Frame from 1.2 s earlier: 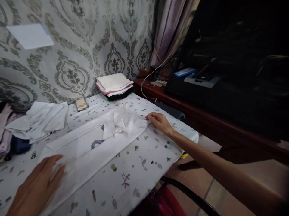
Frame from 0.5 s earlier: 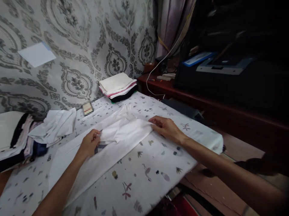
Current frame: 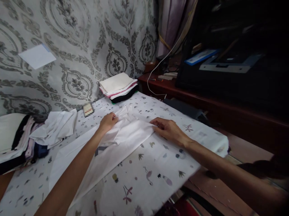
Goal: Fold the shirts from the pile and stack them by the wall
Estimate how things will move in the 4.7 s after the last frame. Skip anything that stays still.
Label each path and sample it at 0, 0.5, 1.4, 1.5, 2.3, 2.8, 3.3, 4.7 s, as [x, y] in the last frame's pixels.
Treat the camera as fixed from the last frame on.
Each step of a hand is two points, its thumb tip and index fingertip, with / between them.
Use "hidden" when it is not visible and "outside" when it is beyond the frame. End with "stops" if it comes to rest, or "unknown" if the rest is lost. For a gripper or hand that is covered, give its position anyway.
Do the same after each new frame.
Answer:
white shirt with striped print: [105, 155] [107, 150] [109, 149] [109, 149] [106, 150] [104, 151] [107, 150] [108, 147]
left hand: [117, 118]/[115, 118] [115, 112]/[115, 112] [123, 116]/[126, 115] [130, 121]/[134, 123] [136, 127]/[141, 125] [137, 128]/[142, 124] [123, 117]/[125, 114] [127, 111]/[128, 111]
right hand: [153, 127]/[149, 126] [155, 126]/[149, 123] [157, 126]/[155, 125] [157, 127]/[155, 127] [160, 128]/[156, 127] [162, 123]/[158, 126] [157, 126]/[156, 128] [131, 107]/[127, 108]

